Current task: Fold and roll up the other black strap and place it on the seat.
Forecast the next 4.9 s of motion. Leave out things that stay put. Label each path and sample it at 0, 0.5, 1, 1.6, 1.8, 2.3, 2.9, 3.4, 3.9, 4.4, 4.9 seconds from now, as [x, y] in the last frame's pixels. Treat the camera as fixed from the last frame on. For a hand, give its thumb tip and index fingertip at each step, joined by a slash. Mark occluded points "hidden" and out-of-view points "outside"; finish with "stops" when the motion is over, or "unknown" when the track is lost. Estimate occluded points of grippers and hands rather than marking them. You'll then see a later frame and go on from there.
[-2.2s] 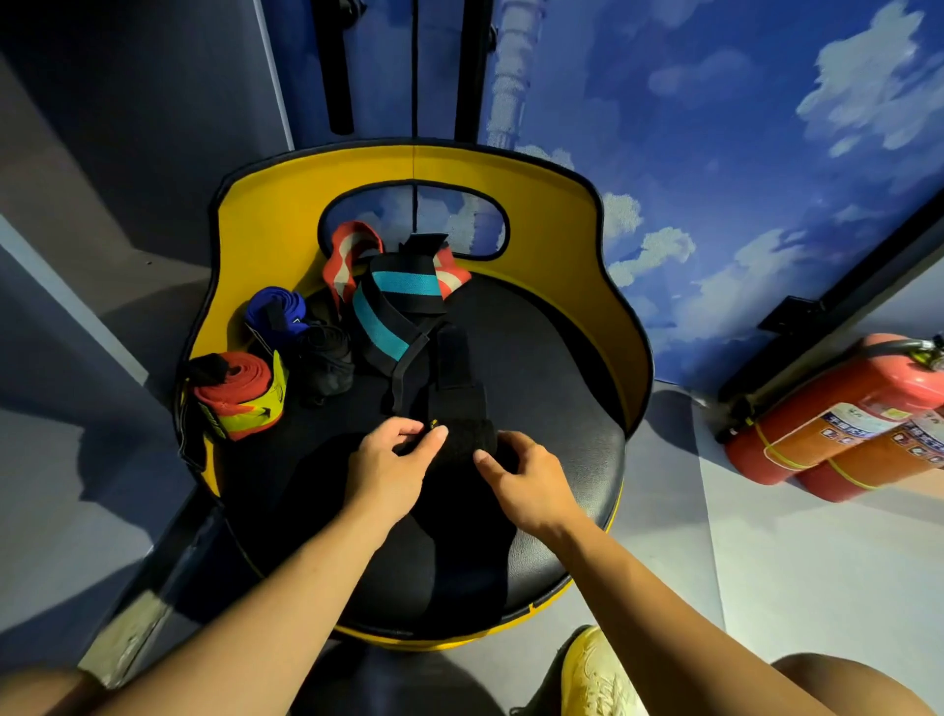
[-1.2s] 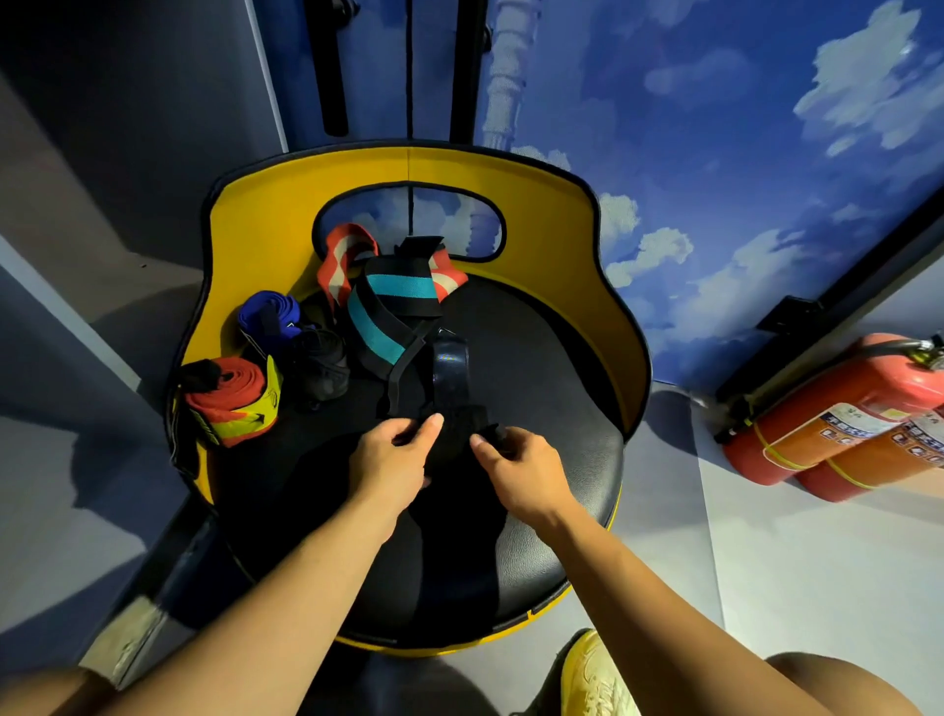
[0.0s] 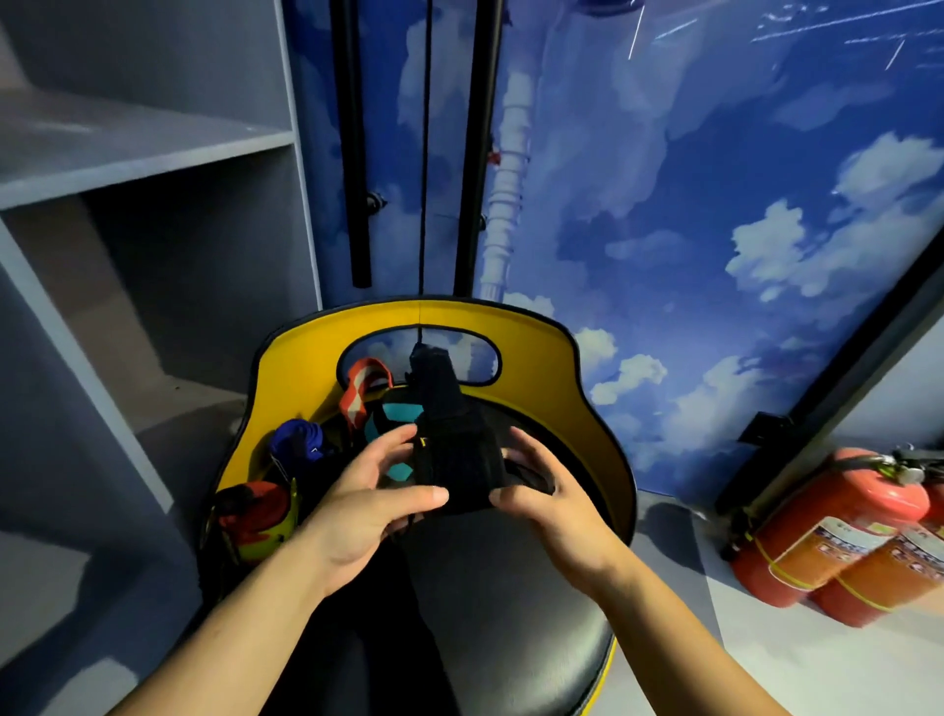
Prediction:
black wrist strap with yellow lettering: [457, 458] [461, 458] [460, 473] [450, 468] [445, 466] [436, 453] [445, 459] [460, 454] [457, 454] [462, 473] [471, 458]
left hand: [446, 500]/[424, 425] [447, 510]/[425, 424] [450, 515]/[441, 442] [444, 492]/[428, 440] [442, 482]/[425, 440] [425, 464]/[408, 431] [426, 463]/[423, 442] [431, 461]/[442, 455] [451, 490]/[436, 452] [454, 516]/[445, 434] [440, 493]/[428, 415]
right hand: [492, 500]/[500, 434] [473, 485]/[473, 445] [469, 488]/[477, 445] [482, 465]/[474, 441] [476, 463]/[468, 442] [463, 459]/[464, 454] [461, 482]/[494, 477] [469, 469]/[483, 444] [468, 491]/[478, 470] [489, 454]/[472, 462] [480, 461]/[476, 442]

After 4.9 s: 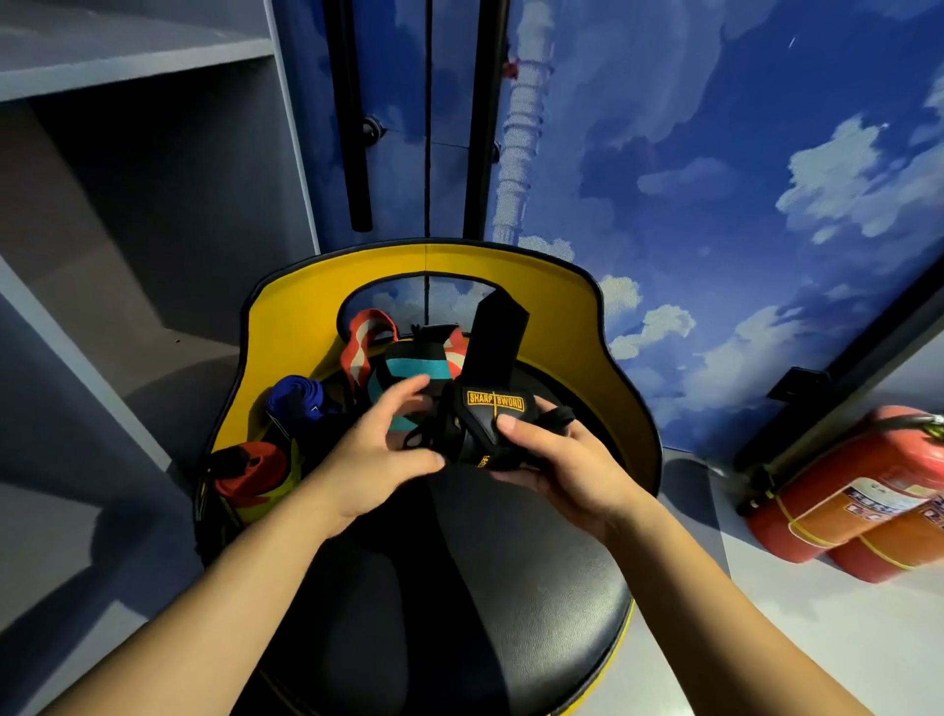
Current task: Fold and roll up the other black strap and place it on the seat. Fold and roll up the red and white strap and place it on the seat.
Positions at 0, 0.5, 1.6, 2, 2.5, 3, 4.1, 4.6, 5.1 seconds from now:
black wrist strap with yellow lettering: [484, 421] [462, 430] [453, 407] [460, 410] [472, 428] [460, 415] [383, 521] [335, 502] [332, 491]
left hand: [450, 459]/[436, 373] [455, 457]/[445, 391] [441, 432]/[428, 370] [461, 450]/[448, 383] [478, 470]/[459, 381] [450, 425]/[442, 387] [366, 571]/[347, 515] [322, 540]/[293, 493] [318, 524]/[285, 509]
right hand: [494, 425]/[489, 403] [483, 431]/[493, 385] [469, 432]/[494, 438] [469, 437]/[479, 406] [497, 410]/[483, 405] [474, 450]/[476, 399] [401, 578]/[418, 504] [349, 545]/[364, 477] [346, 537]/[361, 471]

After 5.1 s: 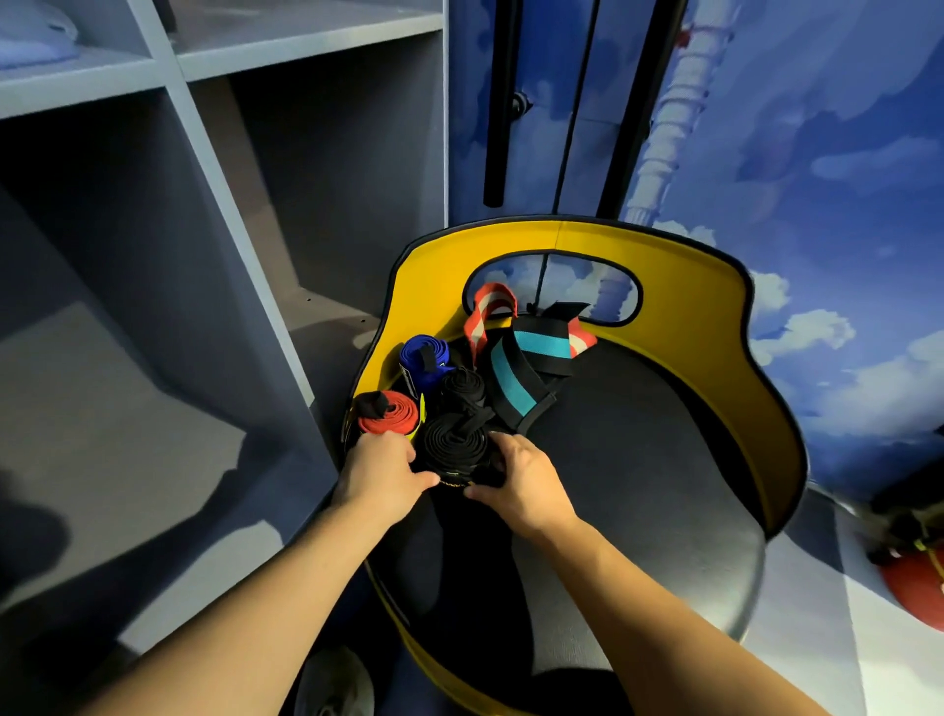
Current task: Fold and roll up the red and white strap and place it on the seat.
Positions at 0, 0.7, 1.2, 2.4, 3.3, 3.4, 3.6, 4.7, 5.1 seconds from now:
black and teal wrist strap: [527, 363] [527, 363] [532, 362] [666, 425] [640, 384] [625, 379] [645, 384] outside [663, 496]
left hand: [439, 474]/[410, 456] [525, 387]/[515, 369] [533, 318]/[516, 297] [661, 364]/[643, 309] [619, 280]/[633, 264] [629, 245]/[637, 230] [686, 206]/[689, 198] unknown
right hand: [465, 491]/[481, 433] [574, 398]/[578, 384] [562, 334]/[582, 313] [722, 366]/[734, 343] [723, 345]/[703, 343] [690, 390]/[685, 368] [686, 379]/[678, 373] unknown

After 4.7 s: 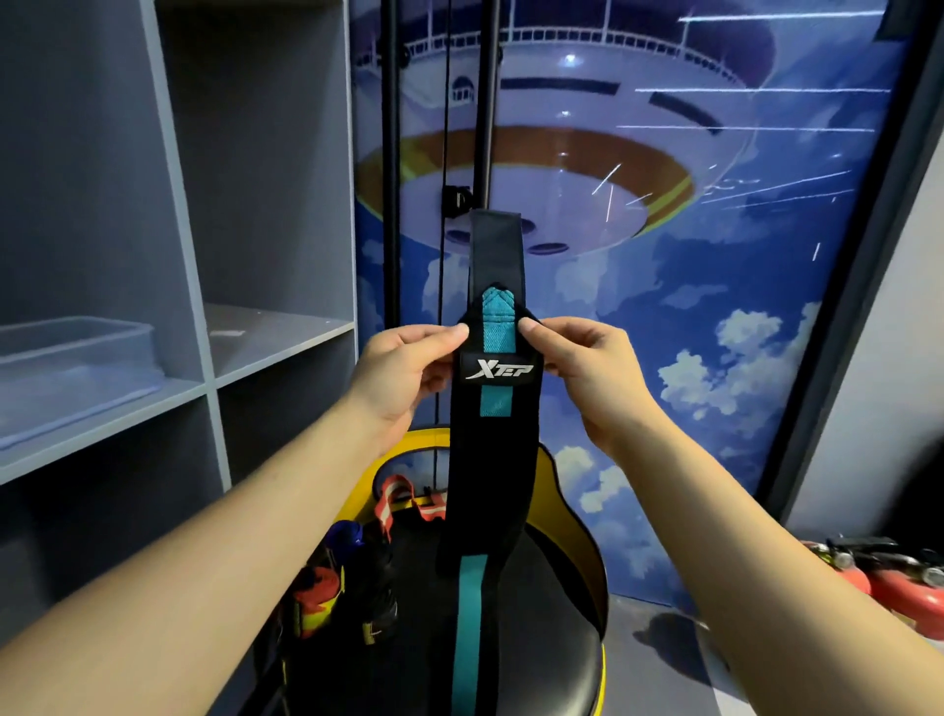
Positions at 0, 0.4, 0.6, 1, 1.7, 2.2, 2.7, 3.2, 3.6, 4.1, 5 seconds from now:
black and teal wrist strap: [490, 480] [466, 568] [456, 585] [467, 590] [474, 584] [474, 590] [497, 612] [489, 612] [488, 609] [487, 603] [494, 568]
red and white wrist strap: [401, 499] [401, 499] [401, 499] [401, 499] [435, 471] [442, 465] [458, 485] [456, 493] [459, 491] [467, 486] [451, 493]
left hand: [466, 332]/[470, 340] [449, 453]/[446, 450] [444, 486]/[442, 482] [429, 492]/[431, 494] [446, 524]/[444, 509] [448, 518]/[453, 512] [434, 540]/[444, 532] [410, 524]/[386, 530] [404, 519]/[393, 526] [404, 475]/[407, 477] [446, 450]/[441, 430]
right hand: [528, 324]/[519, 334] [489, 447]/[491, 459] [479, 483]/[480, 488] [485, 496]/[483, 497] [493, 509]/[491, 512] [497, 514]/[494, 518] [518, 526]/[516, 530] [503, 525]/[502, 530] [500, 526]/[498, 532] [498, 517]/[496, 522] [516, 457]/[506, 458]

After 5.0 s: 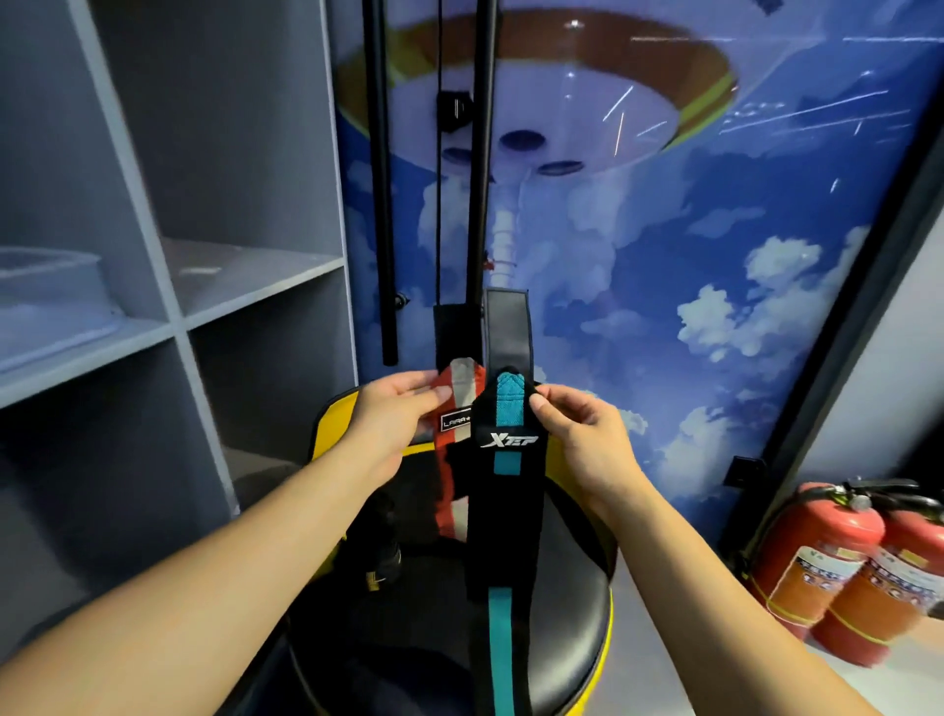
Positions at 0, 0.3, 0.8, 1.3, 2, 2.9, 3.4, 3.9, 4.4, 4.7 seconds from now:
black and teal wrist strap: [504, 524] [499, 523] [466, 485] [463, 474] [453, 460] [500, 165] [465, 87] [480, 70] hidden hidden
red and white wrist strap: [454, 458] [435, 539] [404, 611] [494, 659] [483, 567] [430, 471] [455, 456] [473, 450] [491, 490] [490, 522]
left hand: [447, 394]/[442, 372] [454, 370]/[457, 354] [426, 336]/[445, 302] [442, 300]/[451, 286] [437, 303]/[433, 281] [436, 283]/[464, 257] [423, 271]/[432, 257] [443, 261]/[439, 247] [449, 288]/[455, 293] [454, 365]/[459, 364]
right hand: [529, 401]/[518, 402] [526, 366]/[513, 361] [502, 314]/[497, 306] [501, 290]/[501, 284] [496, 283]/[493, 276] [469, 270]/[459, 272] [483, 261]/[483, 252] [518, 253]/[516, 237] [538, 274]/[532, 276] [513, 352]/[516, 355]

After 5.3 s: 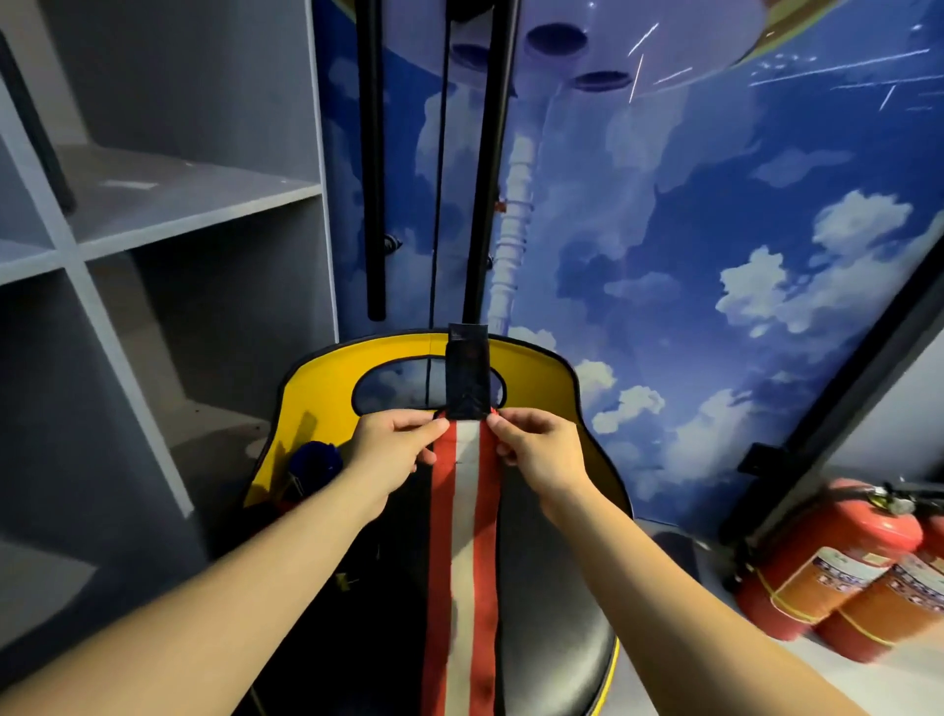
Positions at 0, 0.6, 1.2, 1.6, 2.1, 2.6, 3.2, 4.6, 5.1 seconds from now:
red and white wrist strap: [463, 554] [442, 521] [443, 556] [442, 607] [440, 603] [444, 589] [445, 594] [443, 580] [444, 578]
left hand: [446, 420]/[437, 414] [426, 420]/[417, 411] [425, 438]/[429, 428] [414, 523]/[425, 513] outside/[423, 703] outside/[416, 711] outside outside outside
right hand: [492, 417]/[491, 418] [460, 419]/[465, 410] [470, 435]/[469, 423] [480, 516]/[477, 499] [484, 701]/[479, 689] outside/[492, 696] outside outside outside

